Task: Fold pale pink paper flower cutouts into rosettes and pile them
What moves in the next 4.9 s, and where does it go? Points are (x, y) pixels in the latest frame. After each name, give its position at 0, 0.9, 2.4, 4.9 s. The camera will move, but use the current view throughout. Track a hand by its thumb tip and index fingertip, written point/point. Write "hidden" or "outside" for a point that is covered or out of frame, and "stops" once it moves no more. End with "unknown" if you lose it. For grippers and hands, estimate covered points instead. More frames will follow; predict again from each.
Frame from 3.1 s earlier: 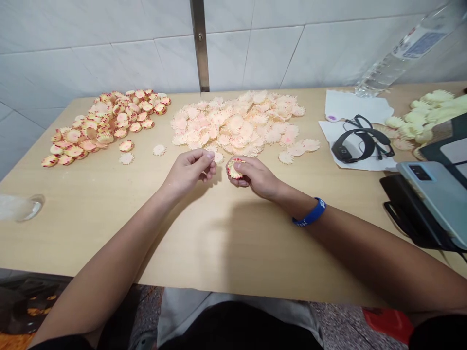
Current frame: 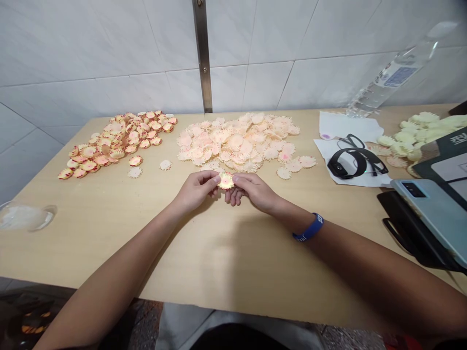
left hand: (227, 178)/(222, 185) (230, 184)/(226, 185) (232, 188)/(232, 184) unknown
right hand: (227, 177)/(227, 192) (226, 190)/(227, 197) (228, 180)/(223, 186) (227, 176)/(226, 174)

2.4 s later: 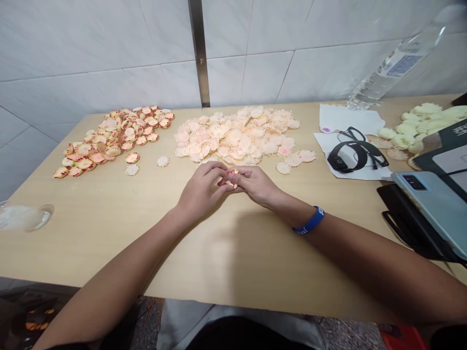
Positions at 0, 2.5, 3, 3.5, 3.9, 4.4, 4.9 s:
red-edged paper flower cutout stack: (232, 179) (229, 177) (226, 172) (257, 152) (249, 155) (246, 159) (244, 164)
right hand: (226, 176)/(221, 183) (225, 172)/(224, 170) (226, 174)/(221, 165) (255, 152)/(250, 139) (247, 153)/(244, 144) (243, 157)/(240, 151) (239, 162)/(236, 156)

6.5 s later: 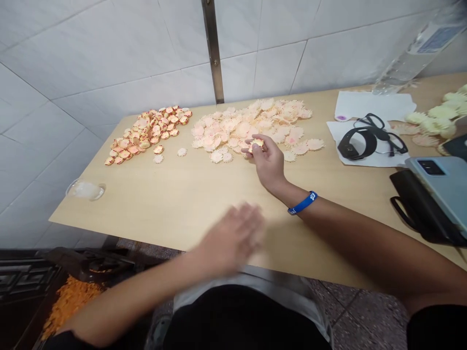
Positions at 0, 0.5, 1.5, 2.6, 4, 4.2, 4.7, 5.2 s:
red-edged paper flower cutout stack: (256, 145) (260, 143) (253, 148) (238, 154) (241, 165) (240, 159) (239, 163) (241, 163)
left hand: (239, 232)/(245, 206) (224, 196)/(226, 181) (186, 194)/(183, 179) (208, 161)/(201, 137) (246, 172)/(251, 155) (239, 163)/(245, 157) (247, 172)/(249, 151) (245, 170)/(249, 158)
right hand: (251, 144)/(249, 140) (259, 139)/(256, 136) (252, 144)/(248, 143) (234, 159)/(235, 150) (233, 162)/(231, 176) (242, 155)/(231, 169) (238, 155)/(233, 167) (237, 166)/(234, 166)

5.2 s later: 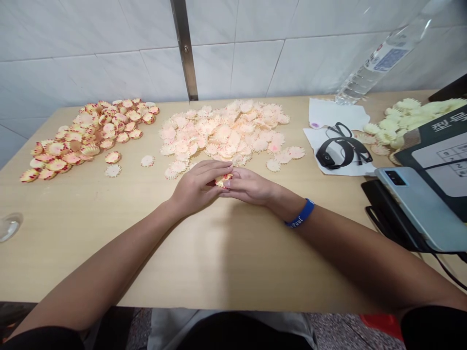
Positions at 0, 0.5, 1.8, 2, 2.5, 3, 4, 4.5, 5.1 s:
red-edged paper flower cutout stack: (224, 180) (220, 174) (221, 178) (219, 178) (220, 172) (212, 164) (215, 175) stops
left hand: (229, 188)/(234, 172) (224, 179)/(223, 175) (233, 193)/(234, 166) (230, 188)/(231, 161) (215, 174)/(226, 164) (212, 166)/(215, 169) (218, 170)/(218, 170) stops
right hand: (220, 185)/(216, 183) (223, 177)/(215, 183) (225, 177)/(220, 186) (222, 176)/(221, 185) (218, 171)/(215, 165) (228, 168)/(221, 161) (220, 175)/(220, 190) (221, 176)/(222, 190) (221, 174)/(218, 187)

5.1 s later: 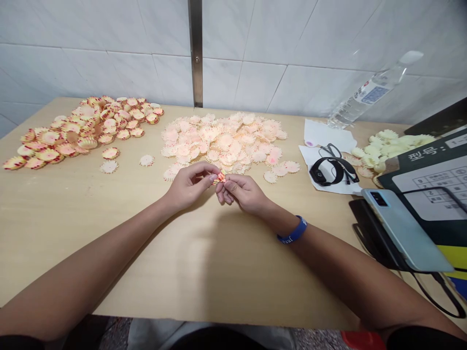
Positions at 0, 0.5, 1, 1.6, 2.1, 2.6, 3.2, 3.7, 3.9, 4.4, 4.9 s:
left hand: (221, 176)/(219, 178) (221, 179)/(221, 180) (219, 183)/(222, 184) (218, 182)/(221, 183) (218, 181)/(221, 183) (219, 181)/(221, 186) (219, 183)/(219, 188) (218, 181)/(215, 185) (221, 176)/(213, 180) (220, 176)/(213, 179) (226, 181)/(218, 184)
right hand: (223, 179)/(218, 192) (227, 178)/(218, 193) (221, 179)/(222, 196) (225, 182)/(221, 195) (224, 182)/(222, 196) (225, 183)/(224, 197) (223, 183)/(224, 197) (220, 183)/(224, 196) (223, 180)/(226, 194) (221, 180)/(229, 194) (219, 181)/(232, 198)

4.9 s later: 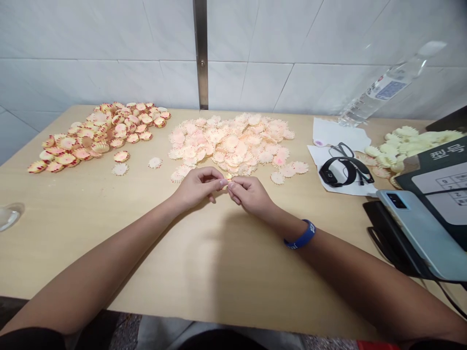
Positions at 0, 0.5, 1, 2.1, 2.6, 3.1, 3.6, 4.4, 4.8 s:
left hand: (233, 183)/(224, 185) (217, 165)/(207, 172) (207, 162)/(198, 173) (225, 182)/(230, 179) (224, 176)/(228, 178) (227, 177)/(223, 182) (224, 183)/(221, 186) (231, 181)/(224, 184) (225, 173)/(216, 176)
right hand: (226, 183)/(238, 199) (228, 179)/(239, 194) (224, 184)/(237, 193) (229, 176)/(229, 192) (229, 179)/(230, 195) (227, 181)/(230, 197) (222, 182)/(230, 199) (225, 184)/(235, 199) (227, 182)/(236, 198)

